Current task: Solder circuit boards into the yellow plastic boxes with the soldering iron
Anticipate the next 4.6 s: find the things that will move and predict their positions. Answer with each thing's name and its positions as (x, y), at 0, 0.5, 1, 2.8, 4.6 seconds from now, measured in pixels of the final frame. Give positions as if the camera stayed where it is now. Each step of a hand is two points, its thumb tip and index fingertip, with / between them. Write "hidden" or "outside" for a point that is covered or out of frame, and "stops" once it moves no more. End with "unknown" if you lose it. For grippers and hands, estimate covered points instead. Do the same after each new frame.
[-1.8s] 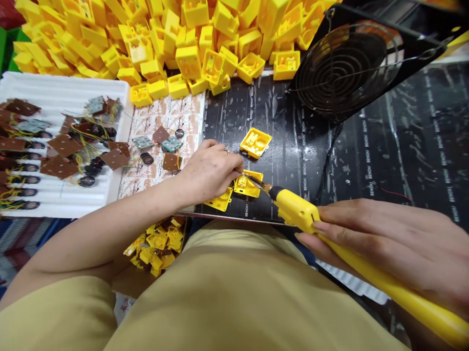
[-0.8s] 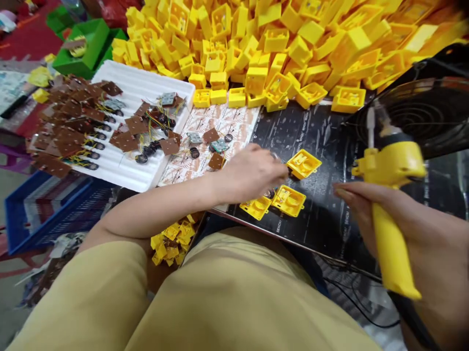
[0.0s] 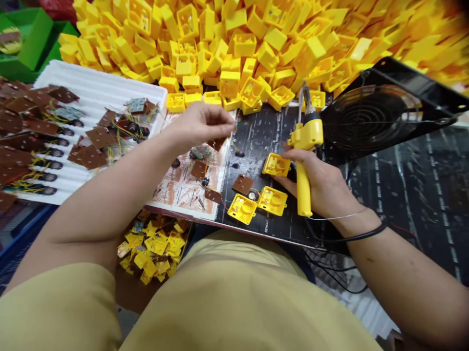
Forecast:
yellow soldering iron: (304, 154) (400, 221) (366, 233) (377, 234) hidden
brown wired circuit board: (199, 169) hidden hidden hidden (249, 168)
left hand: (234, 128)/(235, 132) (262, 166)/(259, 167) (266, 161)/(264, 162) (262, 170)/(261, 172) (205, 192)/(215, 183)
right hand: (275, 175)/(281, 156) (344, 218)/(354, 200) (326, 221)/(350, 212) (352, 231)/(369, 207) unknown

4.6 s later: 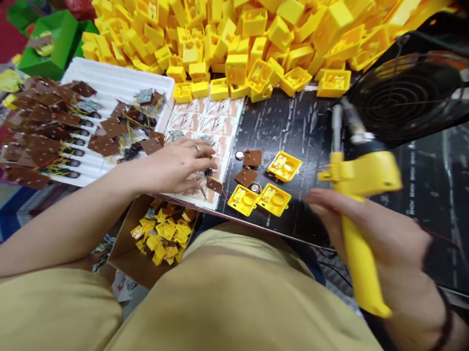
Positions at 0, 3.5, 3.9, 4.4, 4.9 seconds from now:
left hand: (206, 180)/(217, 172) (186, 228)/(184, 220) (169, 266)/(166, 248) outside/(207, 343) unknown

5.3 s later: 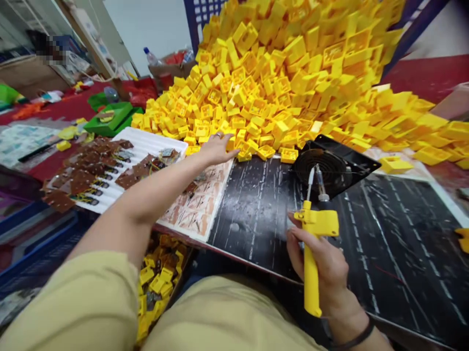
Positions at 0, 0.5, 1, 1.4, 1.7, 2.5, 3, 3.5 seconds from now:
yellow soldering iron: (311, 239) (314, 236) (312, 235) (309, 220) (287, 195) (305, 235) (291, 240) (280, 229)
yellow plastic box: hidden (256, 171) (276, 204) (276, 204) (273, 204) (279, 233) (264, 238) (265, 239)
yellow plastic box: hidden hidden (241, 203) (242, 203) (242, 198) (238, 227) (238, 228) (248, 235)
left hand: (238, 152)/(232, 137) (254, 170)/(247, 153) (235, 207)/(244, 188) (247, 213)/(247, 187) (245, 203)/(251, 187) (234, 231)/(238, 208) (230, 233)/(248, 222) (225, 199)/(226, 186)
right hand: (287, 235)/(289, 229) (293, 232)/(293, 227) (291, 237)/(288, 224) (277, 231)/(286, 218) (266, 208)/(274, 194) (278, 250)/(281, 236) (272, 258)/(266, 238) (258, 245)/(263, 229)

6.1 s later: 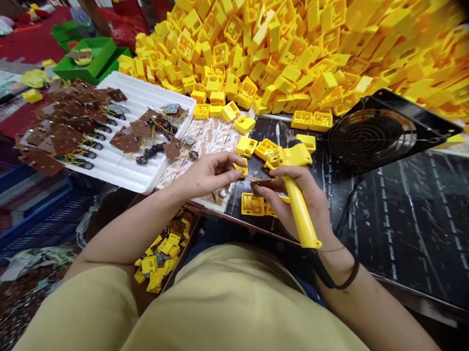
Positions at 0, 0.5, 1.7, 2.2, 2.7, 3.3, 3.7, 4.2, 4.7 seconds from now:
yellow soldering iron: (295, 185) (285, 172) (311, 194) (364, 198) (343, 195) (252, 157) (287, 172) hidden hidden
yellow plastic box: (240, 168) (235, 168) (243, 172) hidden hidden (240, 167) (259, 182) stops
brown and green circuit board: (270, 183) (261, 174) (280, 193) (312, 185) (311, 187) hidden hidden hidden hidden
left hand: (247, 178)/(243, 171) (227, 168)/(234, 167) (263, 162)/(272, 151) (274, 184)/(288, 175) (274, 152)/(273, 157) (231, 156)/(231, 156) (241, 168)/(240, 172) (244, 182)/(246, 183) (248, 181)/(248, 181)
right hand: (255, 190)/(267, 175) (257, 179)/(264, 168) (275, 202)/(283, 190) (298, 196)/(333, 181) (283, 201)/(310, 182) (228, 174)/(239, 154) (264, 192)/(265, 170) unknown

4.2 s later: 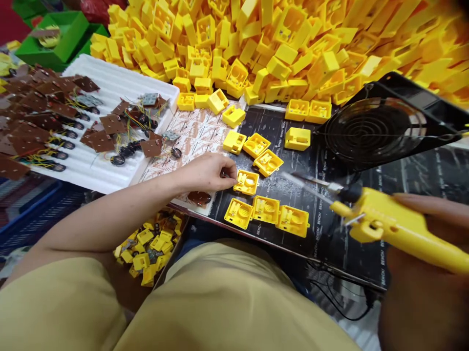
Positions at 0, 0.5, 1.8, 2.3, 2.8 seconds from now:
yellow soldering iron: hidden hidden hidden (319, 225) (346, 227)

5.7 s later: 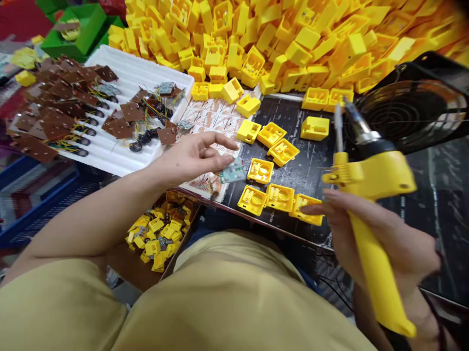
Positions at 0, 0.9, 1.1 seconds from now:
brown wired circuit board: (232, 173) (283, 205) (267, 211)
left hand: (237, 165)/(237, 157) (296, 195)/(286, 190) (283, 195)/(270, 190)

